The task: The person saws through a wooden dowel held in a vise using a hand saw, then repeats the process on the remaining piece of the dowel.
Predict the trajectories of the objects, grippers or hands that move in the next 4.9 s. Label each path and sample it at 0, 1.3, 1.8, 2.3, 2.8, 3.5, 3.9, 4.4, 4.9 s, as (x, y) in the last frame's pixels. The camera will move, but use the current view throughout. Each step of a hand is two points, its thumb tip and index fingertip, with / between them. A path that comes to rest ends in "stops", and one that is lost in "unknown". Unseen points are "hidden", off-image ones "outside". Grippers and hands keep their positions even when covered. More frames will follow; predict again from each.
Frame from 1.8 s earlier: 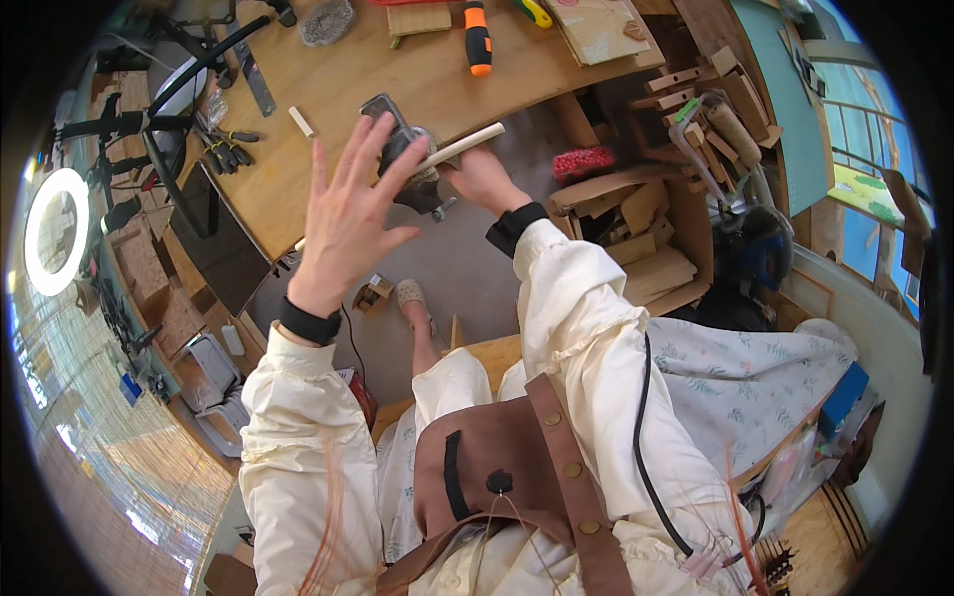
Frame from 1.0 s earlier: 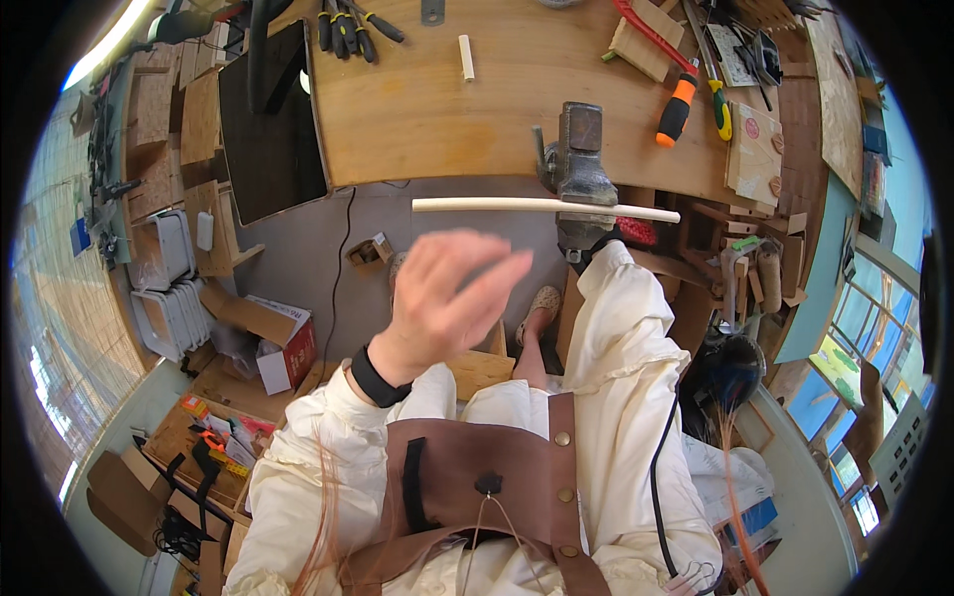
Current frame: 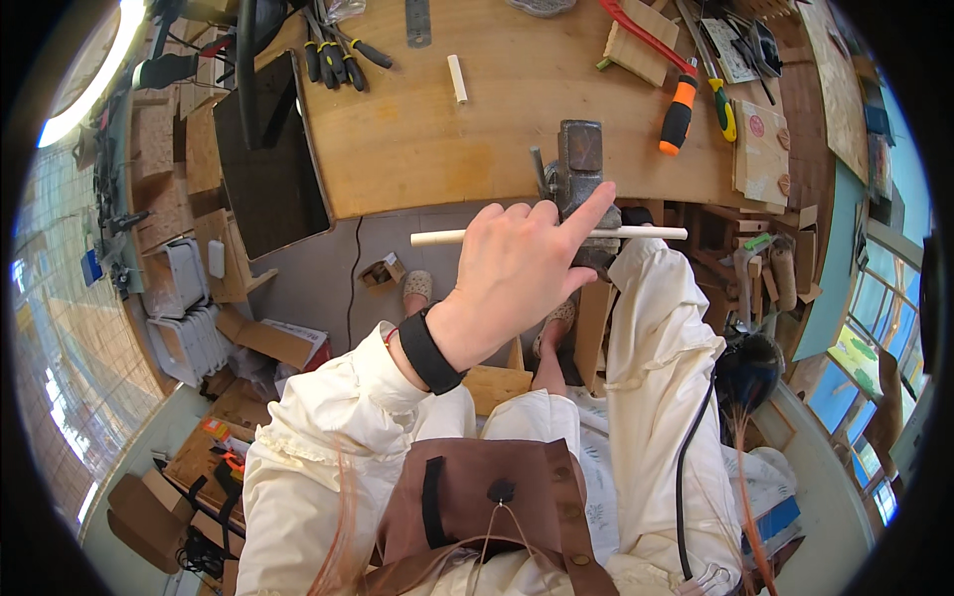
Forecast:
red coping saw with orange handle: (668, 54) (820, 246) (599, 246) (617, 234) (626, 261) (633, 219) (670, 214) (659, 245) (658, 214)
long wooden dowel: (552, 232) (540, 202) (579, 233) stops
left hand: (582, 271)/(610, 186) (561, 251)/(580, 170) (670, 380)/(656, 152) (657, 320)/(681, 150) (667, 355)/(726, 215) (567, 241)/(566, 127) (580, 241)/(582, 138) stops
right hand: (572, 198)/(572, 199) (733, 235)/(718, 220) (594, 296)/(593, 280) (600, 293)/(591, 288) (592, 323)/(583, 310) (603, 305)/(585, 303) (611, 294)/(593, 297) (607, 321)/(590, 325) (609, 307)/(592, 316)

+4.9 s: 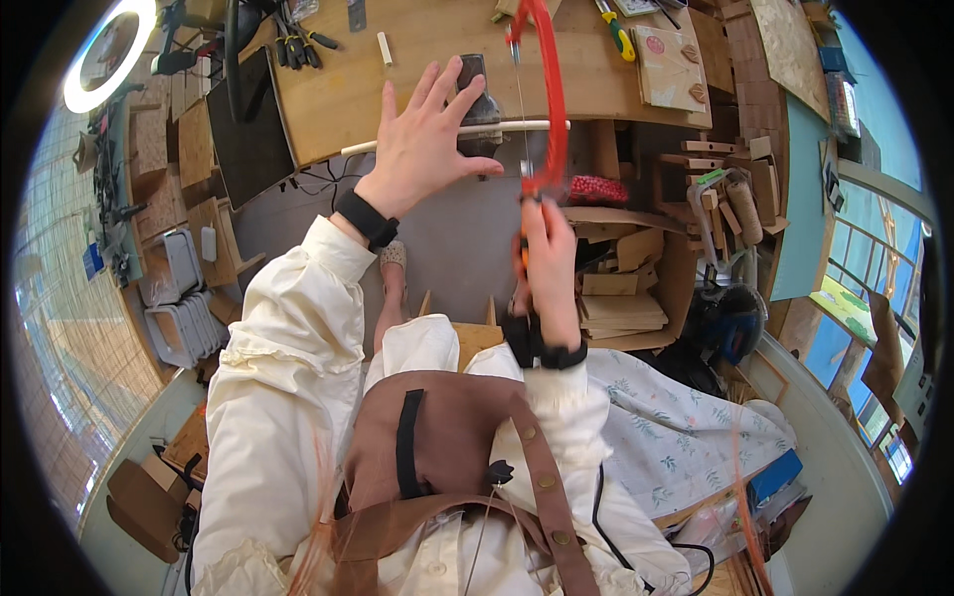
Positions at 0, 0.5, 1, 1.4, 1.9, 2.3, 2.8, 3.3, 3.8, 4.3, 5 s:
red coping saw with orange handle: (558, 127) (562, 135) (573, 142) (571, 116) (544, 166) (529, 126) (541, 168) (542, 120) (548, 166) (557, 122) (535, 152)
right hand: (528, 215)/(517, 227) (530, 213)/(518, 226) (531, 220)/(517, 220) (532, 198)/(518, 203) (524, 232)/(509, 232) (522, 209)/(509, 211) (523, 228)/(508, 233) (528, 203)/(514, 216) (528, 228)/(514, 227) (528, 203)/(513, 210) (524, 221)/(510, 221)

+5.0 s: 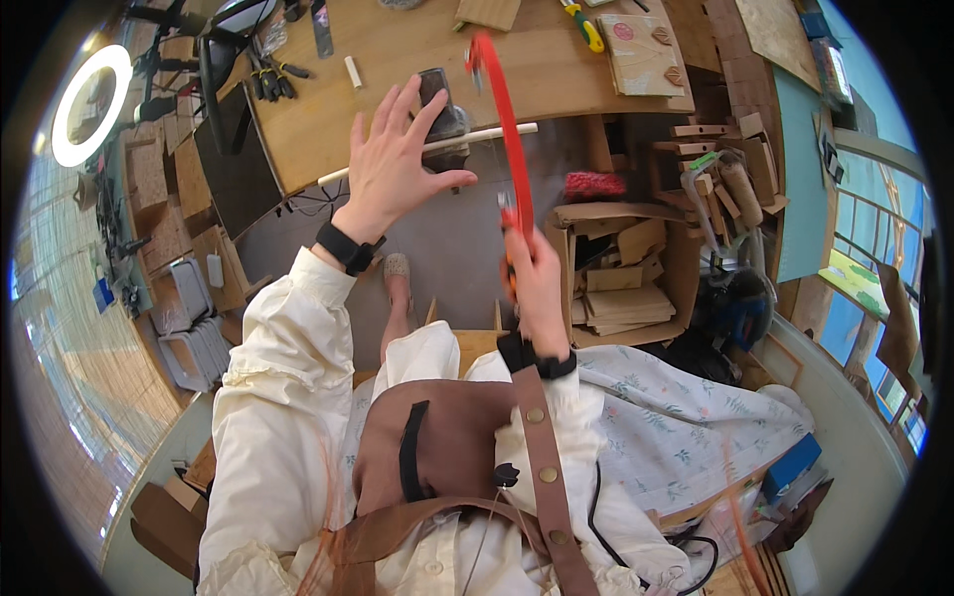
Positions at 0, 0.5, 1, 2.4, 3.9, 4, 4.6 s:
red coping saw with orange handle: (516, 156) (502, 135) (502, 176) (475, 138) (478, 160) (472, 144) (474, 180)
left hand: (466, 172)/(449, 91) (517, 136)/(504, 124) (516, 139)/(501, 132) (518, 138)/(505, 131) (513, 137)/(498, 129) stops
right hand: (510, 228)/(497, 229) (502, 217)/(489, 218) (503, 236)/(492, 235) (504, 228)/(497, 221) (502, 230)/(496, 227) (501, 222)/(494, 220) (506, 251)/(498, 250)

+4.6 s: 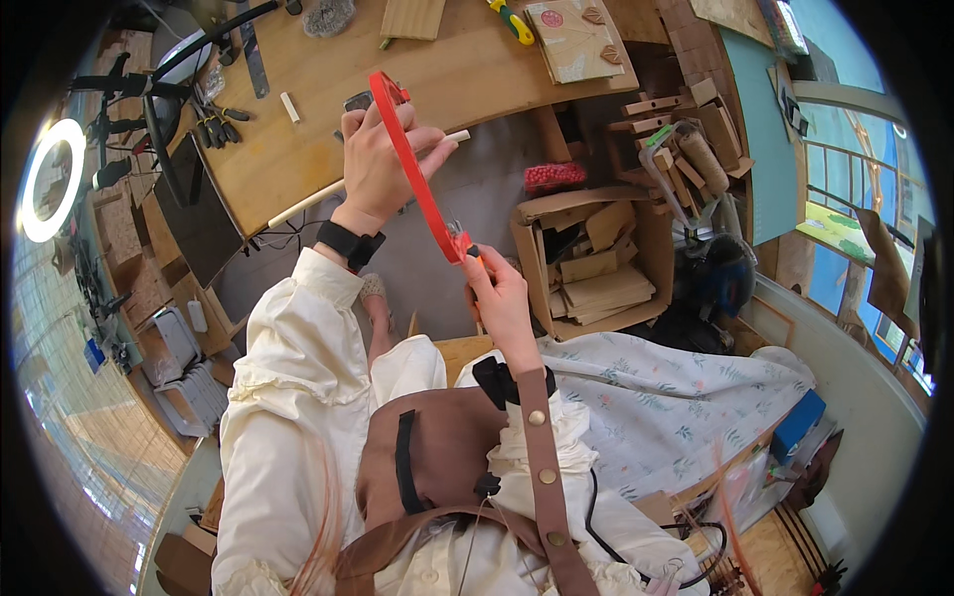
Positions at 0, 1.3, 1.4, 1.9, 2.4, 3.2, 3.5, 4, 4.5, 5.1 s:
red coping saw with orange handle: (422, 194) (430, 191) (425, 173) (413, 167) (410, 156) (422, 149) (405, 142) (428, 190) (407, 135) (431, 163)
right hand: (463, 259)/(456, 259) (466, 259)/(458, 256) (461, 245)/(454, 244) (457, 239)/(453, 235) (455, 233)/(451, 229) (457, 228)/(451, 223) (457, 217)/(450, 214) (468, 257)/(462, 253) (456, 217)/(453, 216) (461, 237)/(456, 239)

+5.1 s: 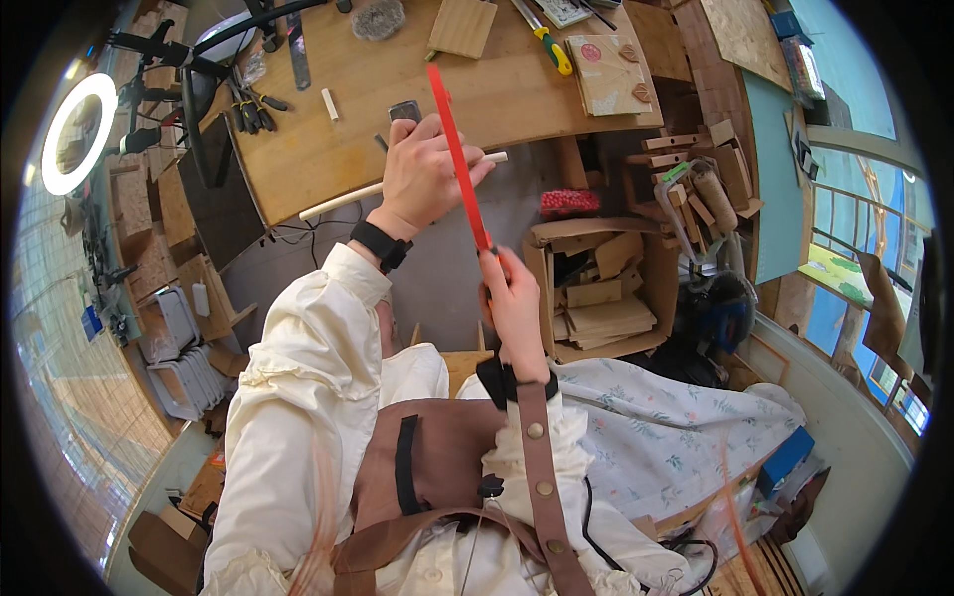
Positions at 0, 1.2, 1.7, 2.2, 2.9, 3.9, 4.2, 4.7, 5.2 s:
red coping saw with orange handle: (464, 179) (487, 173) (550, 140) (465, 42) (465, 42) (465, 42) (465, 42) (465, 42) (479, 44)
long wooden dowel: (401, 180) (394, 182) (387, 186) (383, 190) (392, 182) (421, 177) stops
short wooden dowel piece: hidden (493, 157) (301, 79) (260, 92) stops
left hand: (489, 165)/(475, 162) (488, 157)/(476, 155) (303, 84)/(284, 91) (363, 205)/(360, 183) (370, 194)/(370, 182) (398, 187)/(399, 175) (393, 190)/(393, 172) (418, 203)/(450, 160) (427, 198)/(448, 162)
right hand: (482, 253)/(475, 255) (497, 241)/(487, 249) (550, 209)/(543, 206) (536, 112)/(550, 97) (457, 212)/(473, 200) (404, 216)/(424, 202) (453, 216)/(456, 204) (527, 88)/(552, 74) (509, 83)/(535, 72)

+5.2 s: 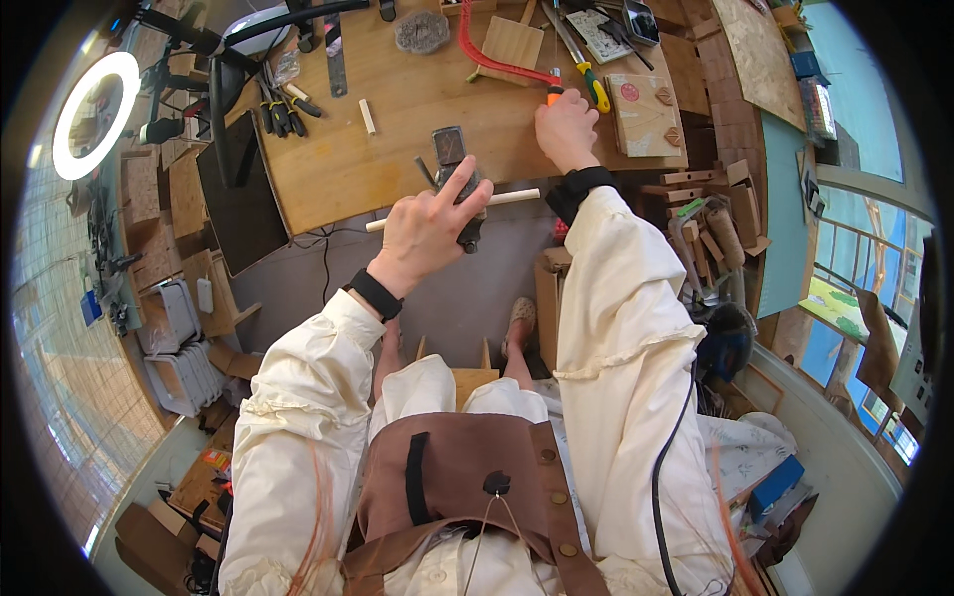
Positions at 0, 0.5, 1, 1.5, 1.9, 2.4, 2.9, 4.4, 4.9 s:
red coping saw with orange handle: (523, 72) (617, 198) (484, 223) (508, 251) (511, 232) (526, 221) (524, 190) (519, 248) (513, 200)
left hand: (458, 222)/(482, 188) (461, 230)/(476, 168) (490, 273)/(433, 115) (519, 318)/(501, 150) (486, 268)/(475, 153) (480, 217)/(472, 170) stops
right hand: (541, 109)/(567, 100) (536, 254)/(522, 270) (504, 265)/(507, 273) (507, 292)/(506, 302) (504, 298)/(507, 308) (506, 282)/(507, 295) (507, 251)/(509, 264) (506, 296)/(505, 310) (504, 254)/(505, 265)

